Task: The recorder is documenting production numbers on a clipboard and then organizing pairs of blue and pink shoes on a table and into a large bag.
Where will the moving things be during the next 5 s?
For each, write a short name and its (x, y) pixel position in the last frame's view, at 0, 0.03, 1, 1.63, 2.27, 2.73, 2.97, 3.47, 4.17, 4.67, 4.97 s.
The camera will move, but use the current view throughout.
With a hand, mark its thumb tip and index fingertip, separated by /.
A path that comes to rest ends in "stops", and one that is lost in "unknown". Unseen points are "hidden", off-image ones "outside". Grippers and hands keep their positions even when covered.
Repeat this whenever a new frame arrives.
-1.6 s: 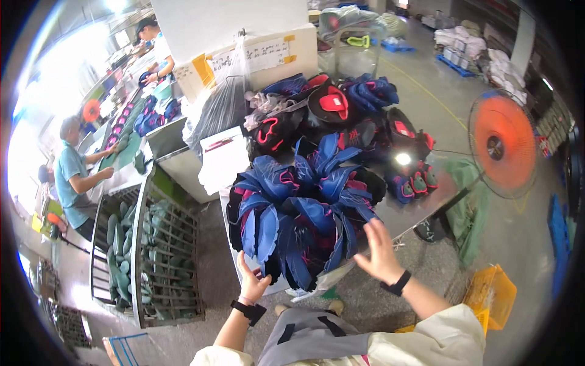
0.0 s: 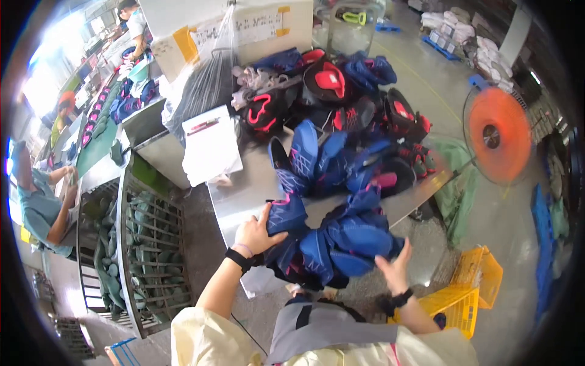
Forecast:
stack of blue and pink shoe uppers: (356, 224) (355, 225) (370, 182) (376, 186) (387, 181) (392, 179) (395, 190) (380, 192) (377, 188) (384, 199) (380, 194)
stack of blue and pink shoe uppers: (292, 201) (290, 202) (280, 171) (292, 179) (304, 182) (316, 174) (308, 181) (299, 168) (299, 185) stops
left hand: (285, 236)/(265, 202) (282, 237)/(262, 204) (287, 226)/(307, 211) (337, 200)/(347, 188) (305, 161)/(319, 161) (347, 141)/(356, 130) (295, 167)/(307, 164) (342, 175)/(345, 168) (347, 180)/(347, 175) (334, 155)/(335, 153) (345, 110)/(345, 121)
right hand: (376, 259)/(408, 237) (377, 255)/(407, 232) (371, 244)/(344, 220) (363, 170)/(362, 158) (368, 164)/(361, 154) (388, 171)/(388, 164) (394, 184)/(390, 181) (385, 192)/(379, 187) (357, 183)/(357, 178) (362, 184)/(360, 180) (357, 175)/(359, 175)

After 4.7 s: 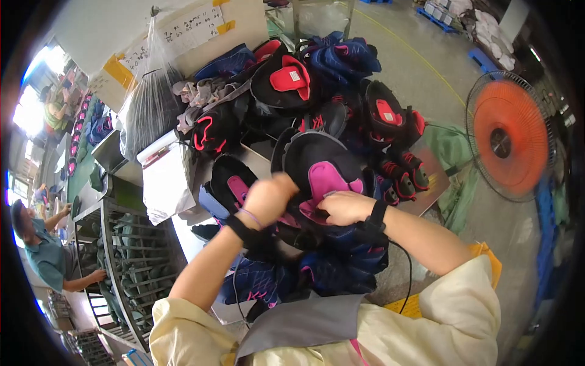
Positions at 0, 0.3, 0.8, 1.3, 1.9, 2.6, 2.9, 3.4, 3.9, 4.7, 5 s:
stack of blue and pink shoe uppers: (352, 242) (347, 237) (344, 230) (338, 216) (342, 199) (333, 199) (331, 235) (387, 246) hidden hidden outside
stack of blue and pink shoe uppers: (247, 242) (247, 242) (247, 242) (237, 225) (228, 235) (213, 276) (205, 279) (195, 275) (187, 307) hidden hidden
black cord: hidden (253, 152) (275, 172) (319, 134) (383, 82) (285, 264) (287, 256) (454, 127) outside hidden hidden
left hand: (289, 192)/(290, 189) (290, 147)/(294, 157) (267, 175)/(266, 169) (223, 167)/(216, 152) (297, 274)/(293, 257) (249, 290)/(250, 272) (253, 284)/(252, 269) (261, 289)/(244, 274) (224, 356)/(209, 347) outside outside
right hand: (328, 221)/(327, 213) (323, 209)/(327, 206) (328, 188)/(331, 182) (322, 133)/(325, 153) (414, 28)/(410, 48) (306, 271)/(310, 266) (315, 230)/(319, 241) (503, 70)/(494, 83) unknown

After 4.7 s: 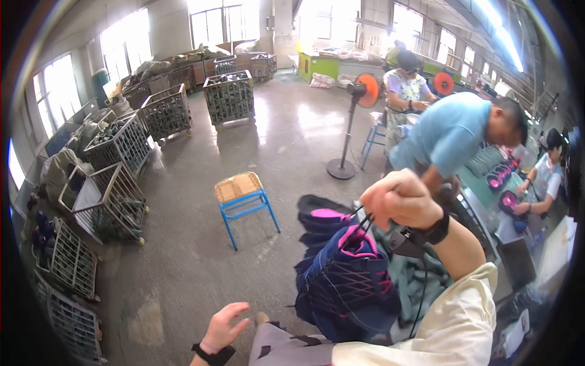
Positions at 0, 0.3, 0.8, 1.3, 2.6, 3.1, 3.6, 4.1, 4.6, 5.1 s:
stack of blue and pink shoe uppers: (343, 270) (260, 186) (314, 150) (319, 106) (348, 75) (390, 67) (428, 69) (434, 83) (441, 108) (433, 94)
black cord: (361, 218) (285, 175) hidden hidden (335, 71) (400, 74) (428, 68) (437, 79) hidden hidden
left hand: (252, 322)/(251, 309) (229, 241)/(229, 229) (290, 161)/(288, 164) (293, 112)/(293, 115) (331, 75)/(331, 76) (387, 62)/(387, 64) (428, 62)/(429, 63) (448, 77)/(448, 79) (434, 111)/(435, 113) (413, 90)/(418, 91)
right hand: (387, 202)/(371, 214) (297, 175)/(302, 185) (300, 150)/(301, 152) (298, 108)/(295, 107) (358, 83)/(358, 83) (401, 74)/(402, 73) (427, 67)/(428, 67) (439, 79)/(439, 79) (425, 111)/(425, 111) (415, 86)/(415, 86)

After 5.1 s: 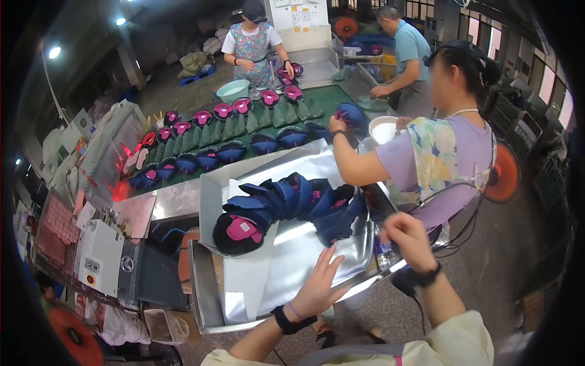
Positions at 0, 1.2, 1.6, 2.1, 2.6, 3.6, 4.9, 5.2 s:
black cord: hidden (542, 252) (551, 204) (519, 179) (499, 122) (445, 75) hidden hidden
left hand: (350, 291)/(346, 261) (520, 247)/(519, 253) (527, 217)/(526, 217) (518, 184)/(516, 187) (495, 134)/(491, 131) (443, 69)/(442, 69) (382, 60)/(376, 57) (376, 55)/(374, 55)
right hand: (389, 232)/(387, 232) (557, 252)/(557, 248) (555, 213)/(558, 201) (523, 174)/(520, 175) (505, 124)/(504, 123) (448, 81)/(447, 83) (383, 52)/(380, 49) (375, 51)/(374, 50)

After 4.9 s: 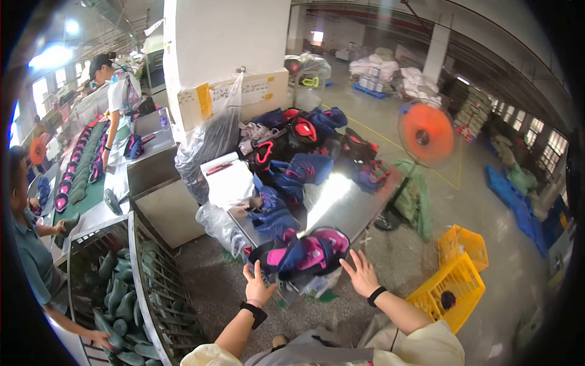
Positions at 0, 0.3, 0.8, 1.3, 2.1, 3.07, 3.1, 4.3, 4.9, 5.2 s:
stack of blue and pink shoe uppers: (279, 215) (283, 217) (283, 209) (278, 216) (292, 230) (160, 204) (151, 202) (141, 155) stops
black cord: hidden hidden hidden hidden hidden hidden hidden hidden (114, 170) (149, 178)
left hand: (274, 286)/(257, 264) (276, 261)/(271, 253) (307, 267)/(280, 240) (294, 261)/(274, 237) (301, 268)/(289, 248) (170, 268)/(169, 259) (162, 262)/(161, 253) (133, 171)/(135, 168) (109, 166)/(111, 162) (156, 182)/(159, 175)
right hand: (354, 275)/(340, 261) (334, 250)/(326, 245) (313, 245)/(317, 240) (302, 175)/(278, 167) (311, 215)/(301, 216) (189, 199)/(185, 195) (178, 192)/(176, 188) (154, 150)/(151, 151) (120, 181)/(118, 186) (147, 170)/(144, 170)

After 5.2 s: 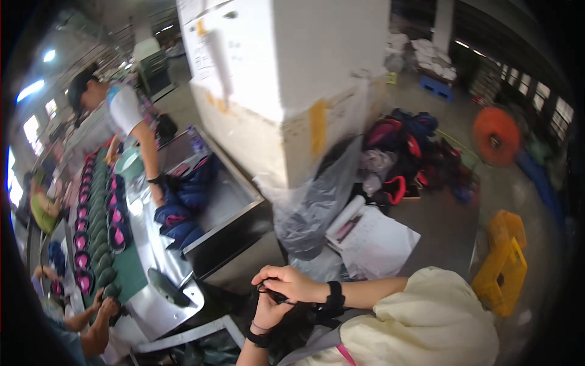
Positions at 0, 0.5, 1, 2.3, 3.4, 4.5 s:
black cord: (272, 293) (299, 133) hidden hidden hidden hidden
large pale green woven sack: hidden (469, 342) (469, 342) (469, 342) (470, 352) (461, 356)
left hand: (288, 295)/(281, 277) (316, 134)/(309, 127) (377, 179)/(378, 167) (468, 333)/(470, 329) (471, 365)/(469, 364) outside
right hand: (266, 285)/(257, 283) (419, 286)/(418, 276) (421, 332)/(421, 325) unknown

